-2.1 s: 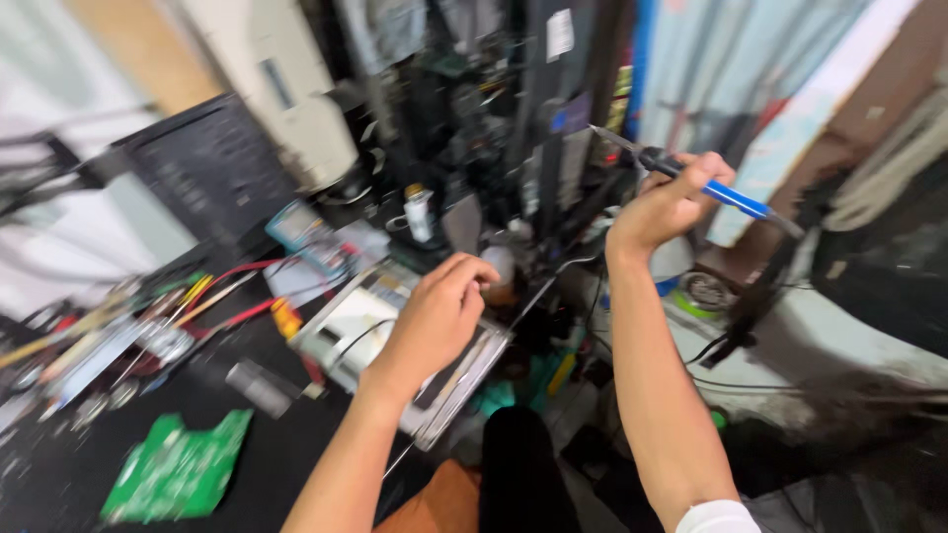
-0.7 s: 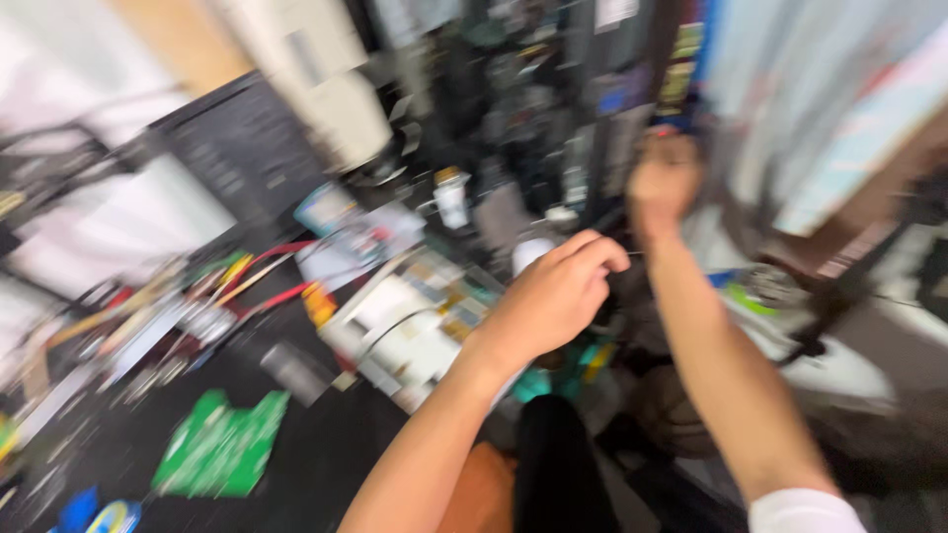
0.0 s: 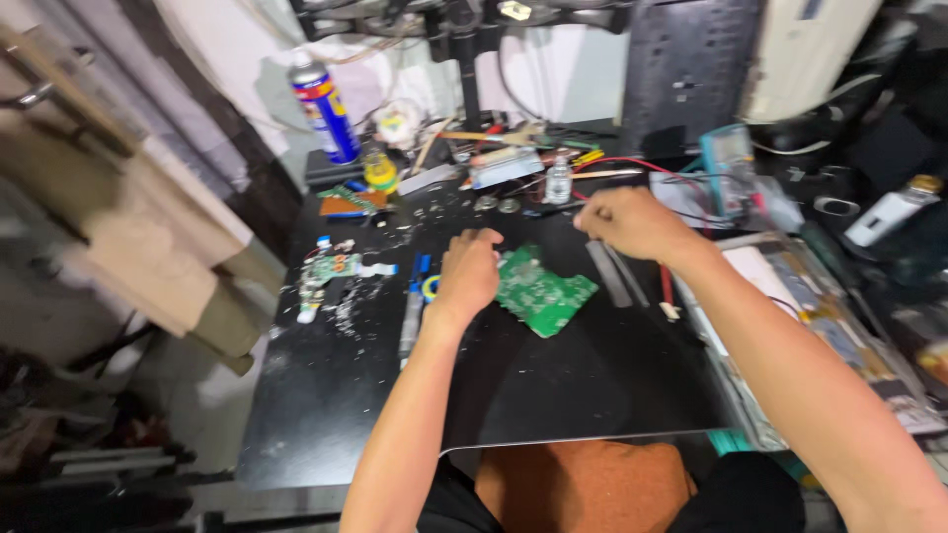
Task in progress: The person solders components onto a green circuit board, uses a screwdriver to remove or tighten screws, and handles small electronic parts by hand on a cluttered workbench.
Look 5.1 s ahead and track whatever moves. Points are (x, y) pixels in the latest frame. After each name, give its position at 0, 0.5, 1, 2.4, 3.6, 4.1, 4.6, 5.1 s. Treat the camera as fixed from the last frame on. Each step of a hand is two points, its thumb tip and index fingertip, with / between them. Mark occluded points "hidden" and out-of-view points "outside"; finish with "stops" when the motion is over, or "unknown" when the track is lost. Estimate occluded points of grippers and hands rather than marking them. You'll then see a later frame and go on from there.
large green circuit board: (542, 293) (532, 280) (513, 265) (467, 207) (485, 196) (481, 204) stops
metal tweezers: (625, 272) (625, 272) (625, 272) (544, 213) (529, 227) (526, 235) stops
left hand: (495, 255)/(498, 238) (500, 258)/(494, 234) (477, 239)/(478, 221) (456, 236)/(459, 224) (450, 224)/(429, 206) (470, 223)/(447, 210) stops
right hand: (576, 221)/(580, 224) (537, 246)/(535, 243) (544, 234)/(538, 223) (558, 235)/(556, 218) (544, 242)/(538, 232) (538, 249)/(533, 240) stops

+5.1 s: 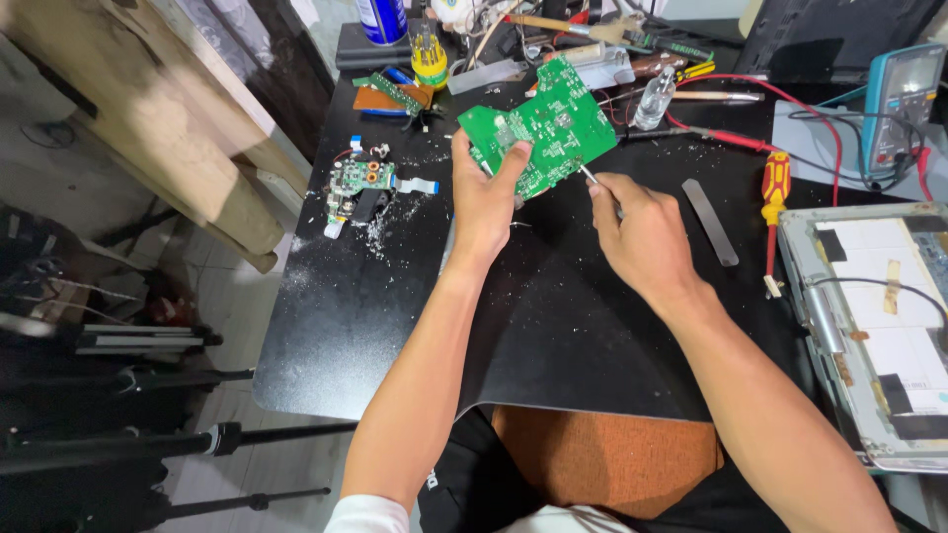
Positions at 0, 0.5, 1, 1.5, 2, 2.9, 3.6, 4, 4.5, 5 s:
large green circuit board: (542, 132) (538, 137) (499, 119) (509, 122) (555, 136) (589, 135) (577, 130) (580, 134) (574, 136) (566, 133)
metal tweezers: (591, 176) (585, 187) (591, 193) (596, 195) (583, 193) (625, 218) stops
left hand: (523, 146)/(495, 124) (523, 149)/(495, 122) (481, 135)/(456, 125) (469, 142)/(475, 138) (515, 154)/(533, 139) (553, 153)/(529, 116) (545, 152)/(519, 114) (555, 158)/(529, 118) (551, 158)/(529, 120) (535, 145)/(512, 110)
right hand: (596, 190)/(594, 183) (589, 200)/(591, 189) (598, 205)/(602, 196) (610, 211)/(608, 195) (573, 238)/(566, 226) (642, 152)/(625, 147) (649, 159)/(640, 148) (622, 175)/(630, 139) (600, 176)/(614, 141) (616, 182)/(622, 132)

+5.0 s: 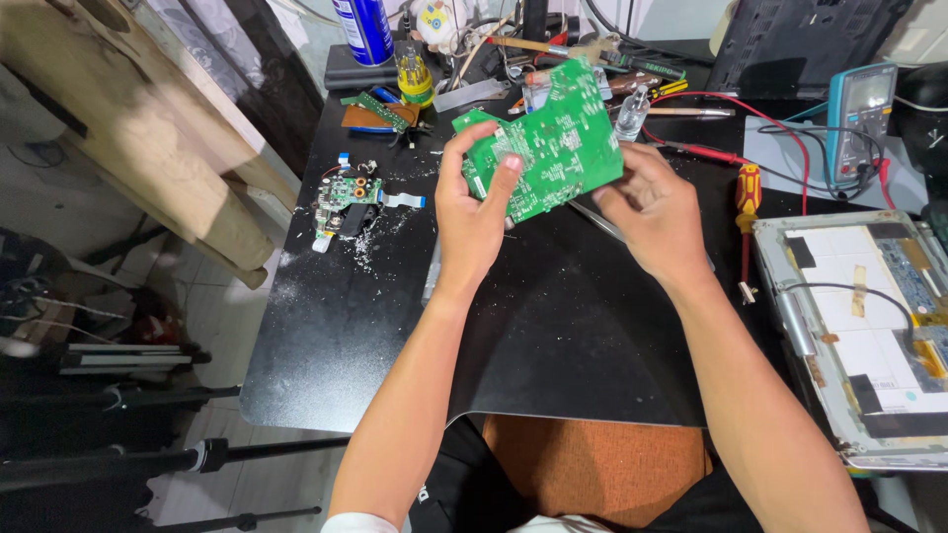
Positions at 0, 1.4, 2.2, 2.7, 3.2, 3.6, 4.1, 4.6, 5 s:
large green circuit board: (547, 147) (552, 150) (565, 157) (578, 157) (581, 152) (580, 137) (525, 118) (534, 125) (538, 130)
metal tweezers: (601, 224) (601, 224) (601, 224) (601, 224) (601, 224) (593, 217) (585, 212) (589, 211) (597, 217)
small black component: hidden (615, 161) (610, 171) hidden hidden hidden (574, 235) stops
left hand: (517, 158)/(495, 126) (500, 162)/(525, 172) (514, 168)/(534, 167) (537, 178)/(534, 152) (537, 179)/(526, 137) (542, 175)/(521, 129) (496, 163)/(452, 123) (502, 166)/(495, 133) (504, 168)/(490, 132)
right hand: (596, 192)/(600, 146) (615, 177)/(625, 154) (610, 179)/(621, 163) (607, 180)/(608, 171) (608, 179)/(603, 170) (564, 246)/(560, 232) (602, 227)/(604, 220) (594, 196)/(576, 184) (599, 189)/(574, 186)

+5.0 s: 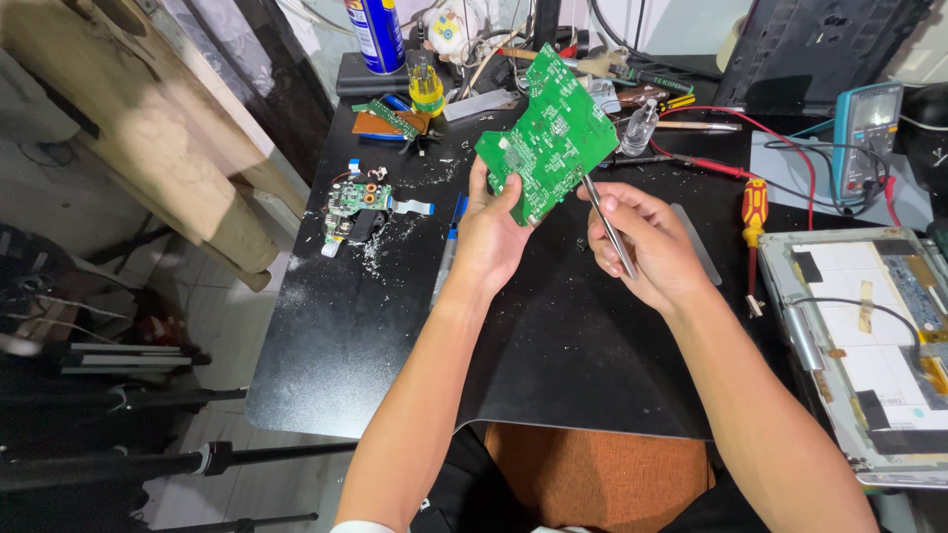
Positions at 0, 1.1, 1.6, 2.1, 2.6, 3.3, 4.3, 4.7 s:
large green circuit board: (548, 139) (557, 153) (540, 142) (569, 164) (531, 146) (491, 128) (488, 145) (487, 144)
metal tweezers: (609, 227) (599, 249) (597, 231) (605, 193) (594, 188) (600, 225) stops
wooden-handled paintbrush: (572, 62) (572, 62) (572, 62) (572, 62) (572, 62) (572, 62) (532, 38) (518, 29)
left hand: (514, 175)/(500, 140) (520, 177)/(511, 150) (510, 173)/(520, 165) (532, 188)/(523, 167) (500, 175)/(499, 164) (469, 156)/(460, 149) (465, 172)/(464, 162) (465, 170)/(461, 160)
right hand: (609, 199)/(583, 196) (589, 214)/(581, 223) (591, 210)/(582, 218) (594, 201)/(610, 185) (598, 209)/(605, 183) (583, 136)/(579, 130) (524, 66)/(521, 66) (541, 37)/(534, 30)

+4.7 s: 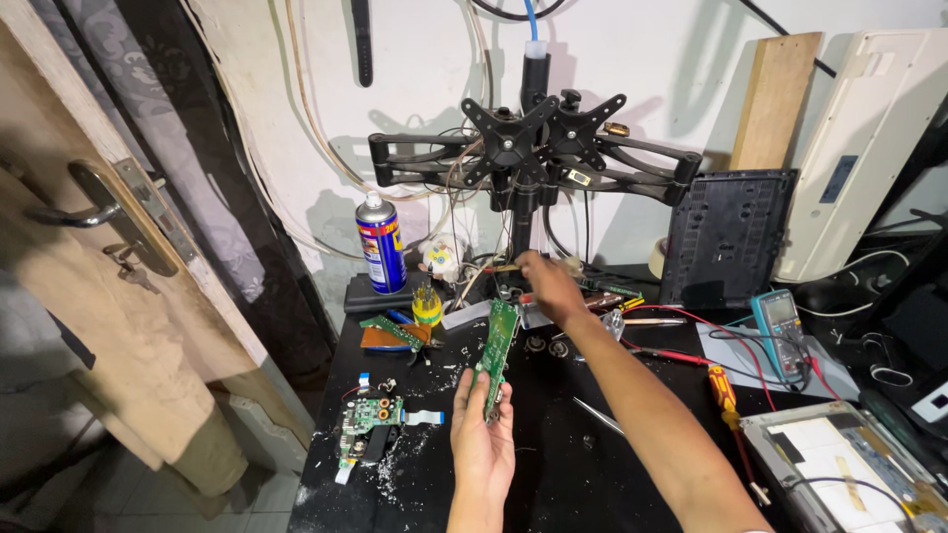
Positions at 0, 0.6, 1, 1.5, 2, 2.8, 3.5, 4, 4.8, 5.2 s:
large green circuit board: (496, 355) (484, 353) (490, 357) (515, 341) (488, 380) (461, 391) (489, 388) (522, 359) (537, 363) (530, 364)
red and black pliers: (543, 271) (554, 280) (550, 393) (597, 420) (582, 450) (521, 424) (552, 448) (581, 446) (591, 436) (569, 398)
wooden-handled paintbrush: (512, 266) (542, 286) stops
left hand: (481, 380)/(472, 369) (466, 377)/(470, 364) (474, 375)/(485, 368) (501, 376)/(494, 357) (483, 385)/(500, 384) (492, 390)/(507, 381) (466, 380)/(490, 380) (499, 376)/(486, 369) (510, 381)/(515, 376) (494, 385)/(509, 385)
right hand: (529, 270)/(523, 265) (564, 257)/(562, 254) (549, 338)/(535, 347) (601, 363)/(576, 366) (565, 426)/(537, 394) (524, 482)/(511, 436) (536, 459)/(543, 437) (561, 424)/(553, 420) (577, 407)/(558, 413) (573, 404)/(554, 387)

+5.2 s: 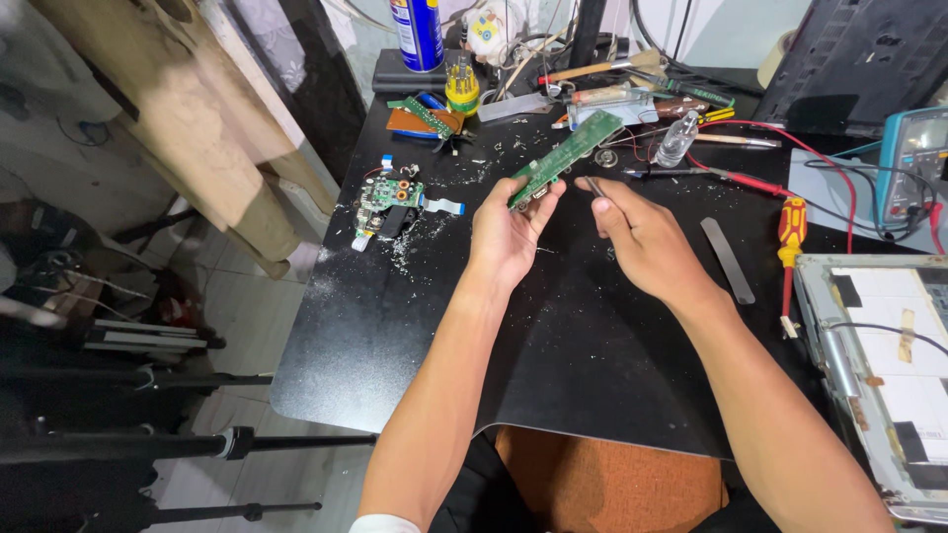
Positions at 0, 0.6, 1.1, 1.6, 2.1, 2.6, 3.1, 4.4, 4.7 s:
large green circuit board: (563, 157) (575, 168) (578, 168) (579, 166) (580, 167) (581, 170) (530, 143) (552, 151) (552, 149)
red and black pliers: (598, 194) (608, 223) (607, 221) (608, 221) (606, 216) (602, 198) (595, 195) (611, 210) (612, 211)
left hand: (518, 178)/(535, 179) (527, 186)/(542, 188) (529, 186)/(544, 188) (529, 187)/(543, 188) (531, 187)/(545, 189) (530, 186)/(547, 190) (489, 168)/(501, 164) (511, 166)/(482, 129) (513, 168)/(484, 128)
right hand: (601, 200)/(584, 181) (606, 197)/(582, 214) (604, 197)/(583, 220) (605, 198)/(586, 223) (607, 199)/(589, 226) (606, 200)/(595, 222) (600, 203)/(591, 226) (591, 213)/(614, 200) (591, 215)/(615, 206)

